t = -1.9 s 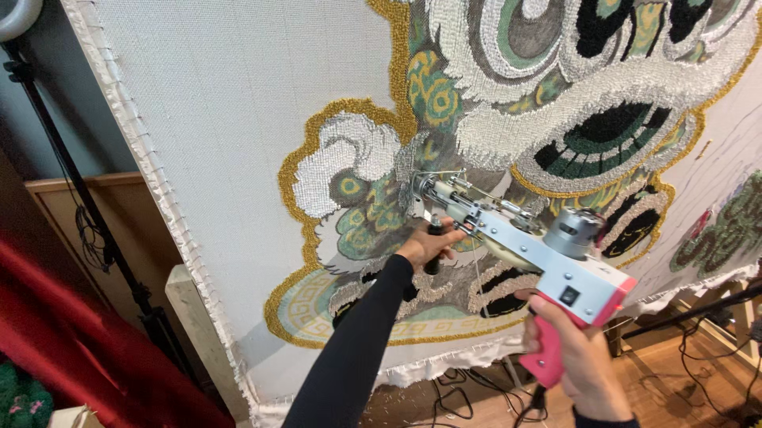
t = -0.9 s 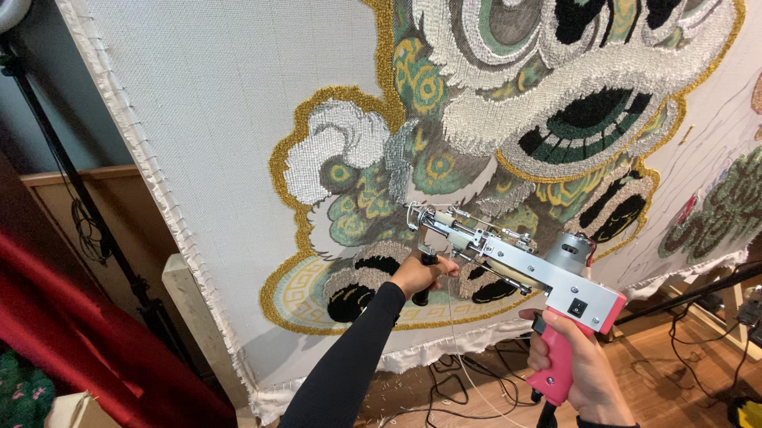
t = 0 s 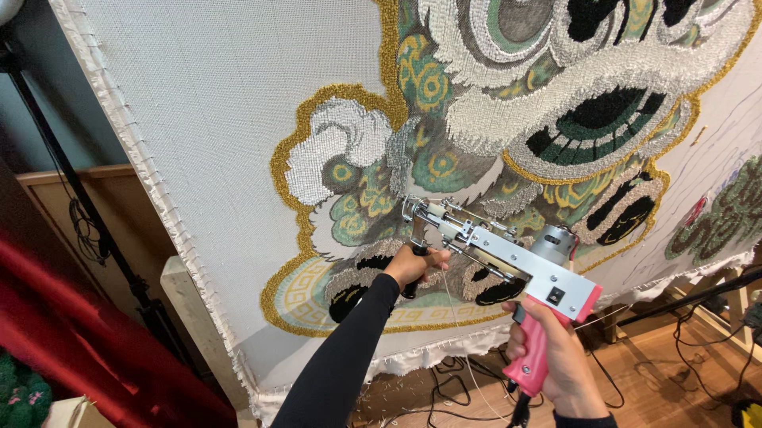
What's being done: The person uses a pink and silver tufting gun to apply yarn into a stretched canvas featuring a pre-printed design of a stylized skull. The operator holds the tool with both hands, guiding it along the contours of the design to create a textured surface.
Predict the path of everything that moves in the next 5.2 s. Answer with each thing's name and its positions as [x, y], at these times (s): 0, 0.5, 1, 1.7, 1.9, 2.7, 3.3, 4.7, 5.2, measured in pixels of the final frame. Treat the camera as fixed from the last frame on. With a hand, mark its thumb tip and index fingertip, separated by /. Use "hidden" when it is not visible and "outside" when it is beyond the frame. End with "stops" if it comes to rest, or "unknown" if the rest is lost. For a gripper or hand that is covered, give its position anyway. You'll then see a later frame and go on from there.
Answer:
pink and silver tufting gun: [517, 260] [484, 253] [488, 251] [485, 247] [485, 245] [493, 235] [498, 230] [540, 279] [537, 274]
left hand: [445, 255]/[443, 262] [423, 239]/[419, 248] [425, 232]/[423, 244] [426, 222]/[424, 236] [426, 221]/[424, 236] [428, 211]/[425, 224] [428, 208]/[426, 222] [460, 268]/[461, 274] [459, 263]/[456, 269]
right hand: [527, 305]/[509, 308] [484, 297]/[477, 305] [485, 294]/[479, 301] [480, 289]/[479, 292] [480, 288]/[481, 291] [488, 277]/[486, 284] [496, 272]/[485, 281] [555, 331]/[531, 331] [549, 322]/[525, 324]

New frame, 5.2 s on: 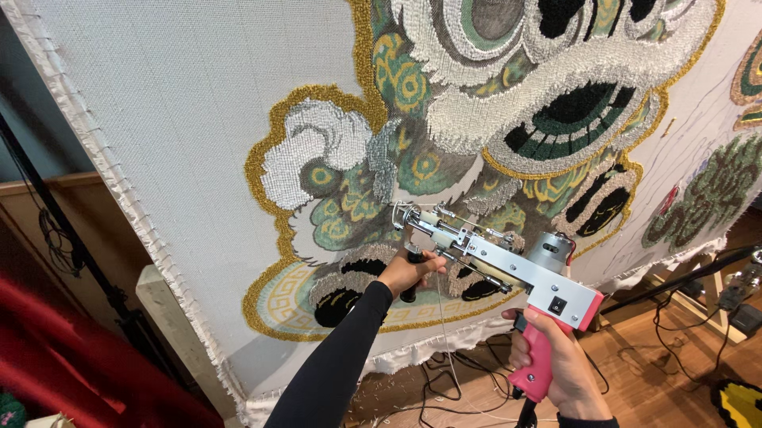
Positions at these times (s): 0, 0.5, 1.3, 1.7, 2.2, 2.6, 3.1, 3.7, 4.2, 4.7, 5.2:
pink and silver tufting gun: [517, 267] [505, 265] [522, 280] [511, 273] [498, 260] [477, 257] [468, 255] [467, 252] [467, 248] [468, 244] [469, 238]
left hand: [441, 260]/[439, 266] [436, 257]/[434, 262] [440, 272]/[440, 279] [434, 268]/[434, 274] [424, 258]/[425, 263] [412, 253]/[412, 259] [405, 239]/[406, 250] [406, 232]/[407, 243] [406, 227]/[409, 238] [407, 221]/[406, 236] [408, 214]/[405, 231]
right hand: [529, 315]/[507, 318] [517, 313]/[499, 316] [538, 328]/[513, 331] [528, 319]/[504, 323] [509, 304]/[487, 310] [478, 299]/[463, 304] [467, 294]/[459, 305] [464, 293]/[461, 298] [462, 288]/[464, 297] [463, 283]/[466, 289] [464, 279]/[462, 284]

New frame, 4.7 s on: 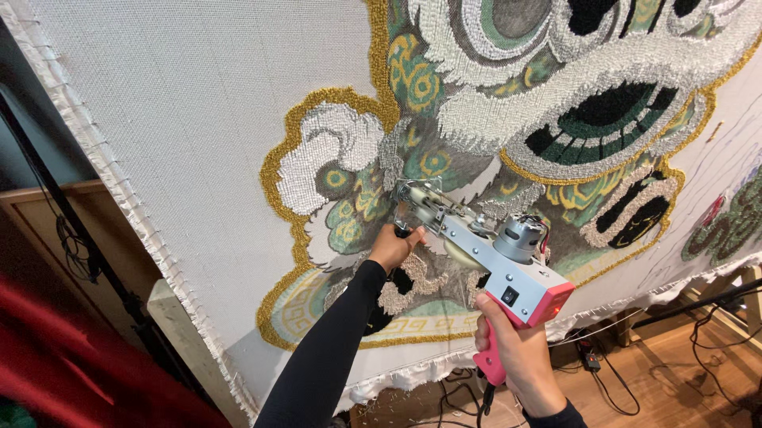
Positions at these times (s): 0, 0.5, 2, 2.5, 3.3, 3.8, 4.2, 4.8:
pink and silver tufting gun: [488, 256] [489, 250] [542, 263] [569, 288] [542, 297] [520, 281] [501, 273] [490, 271]
left hand: [423, 228]/[422, 245] [424, 222]/[421, 239] [459, 241]/[460, 235] [475, 261]/[475, 263] [451, 283]/[455, 288] [438, 272]/[441, 279] [427, 269]/[428, 277] [422, 259]/[417, 269]
right hand: [483, 300]/[485, 306] [483, 295]/[481, 300] [549, 319]/[527, 315] [585, 345]/[559, 338] [558, 349]/[536, 348] [534, 332]/[513, 335] [505, 321]/[488, 324] [490, 318]/[477, 326]

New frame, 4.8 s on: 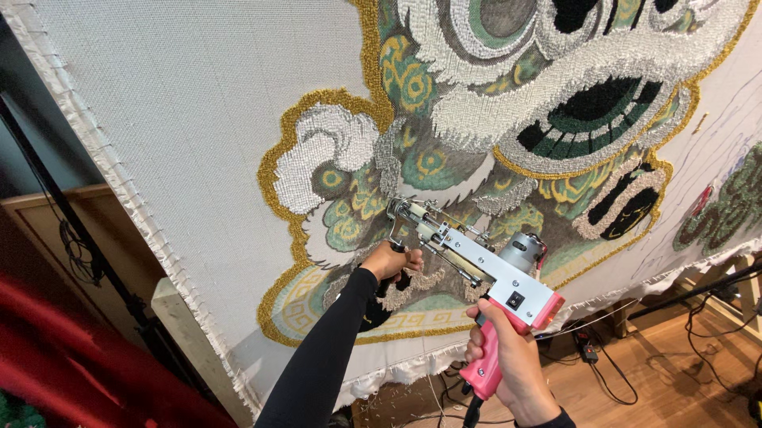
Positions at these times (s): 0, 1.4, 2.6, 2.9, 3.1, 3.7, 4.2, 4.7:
pink and silver tufting gun: [486, 262] [483, 255] [491, 238] [503, 239] [526, 234] [582, 238] [552, 250] [466, 245]
left hand: [420, 253]/[415, 262] [417, 233]/[417, 243] [421, 217]/[420, 228] [435, 224]/[433, 217] [451, 226]/[456, 225] [485, 233]/[489, 238] [465, 280]/[466, 280] [416, 289]/[430, 285]
right hand: [486, 305]/[473, 313] [475, 295]/[478, 302] [486, 281]/[479, 290] [503, 286]/[493, 288] [535, 284]/[521, 284] [613, 285]/[585, 289] [593, 290]/[578, 292] [524, 300]/[484, 280]

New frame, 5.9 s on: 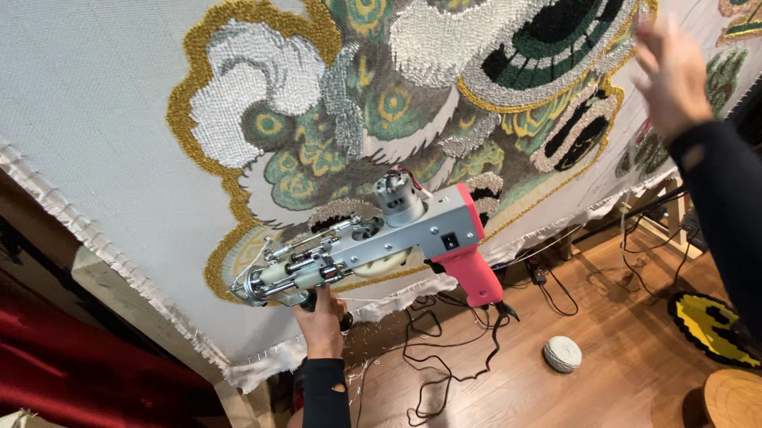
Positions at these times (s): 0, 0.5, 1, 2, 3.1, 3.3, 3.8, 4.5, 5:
pink and silver tufting gun: [387, 245] [371, 286] [386, 278] [452, 204] [486, 220] [486, 224] [483, 229] [491, 230] [499, 231]
light grey yarn strand: [560, 184] [516, 120] [534, 203] [434, 313] stops
left hand: [322, 281]/[322, 292] [313, 306]/[312, 307] [323, 304]/[320, 311] [383, 234]/[386, 239] [413, 248]/[409, 252] [414, 256]/[405, 268] [414, 259]/[416, 261] [407, 249]/[405, 253] [410, 229]/[389, 245]
right hand: [658, 38]/[628, 41] [562, 1]/[533, 17] [525, 162]/[527, 163] [547, 202]/[503, 218] [546, 230]/[527, 250] [545, 234]/[527, 252] [545, 239]/[527, 257] [523, 273]/[515, 268] [514, 276]/[502, 277]

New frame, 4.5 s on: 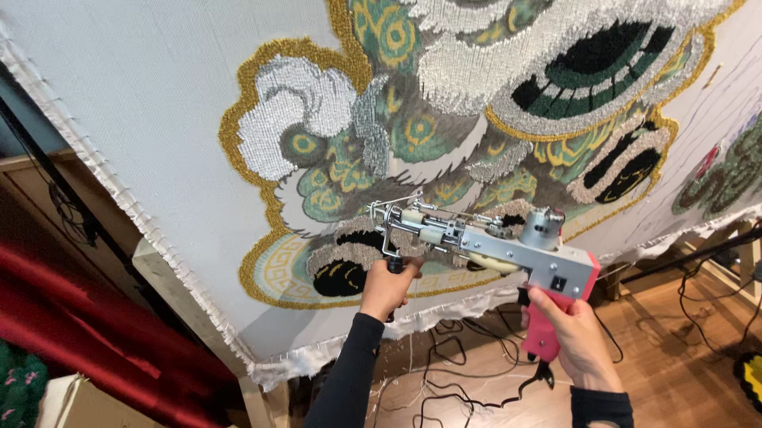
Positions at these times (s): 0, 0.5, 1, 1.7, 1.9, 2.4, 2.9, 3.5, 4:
pink and silver tufting gun: [506, 252] [513, 254] [510, 252] [498, 245] [485, 239] [454, 235] stops
left hand: [419, 263]/[418, 267] [424, 243]/[404, 257] [420, 244]/[404, 258] [407, 237]/[393, 248] [400, 232]/[382, 243] [369, 215]/[355, 217] [362, 215]/[353, 212] stops
right hand: [535, 299]/[529, 293] [524, 301]/[513, 301] [521, 297]/[508, 300] [505, 291]/[494, 294] [488, 285]/[483, 287] [448, 279]/[445, 280] [445, 281]/[438, 284] stops

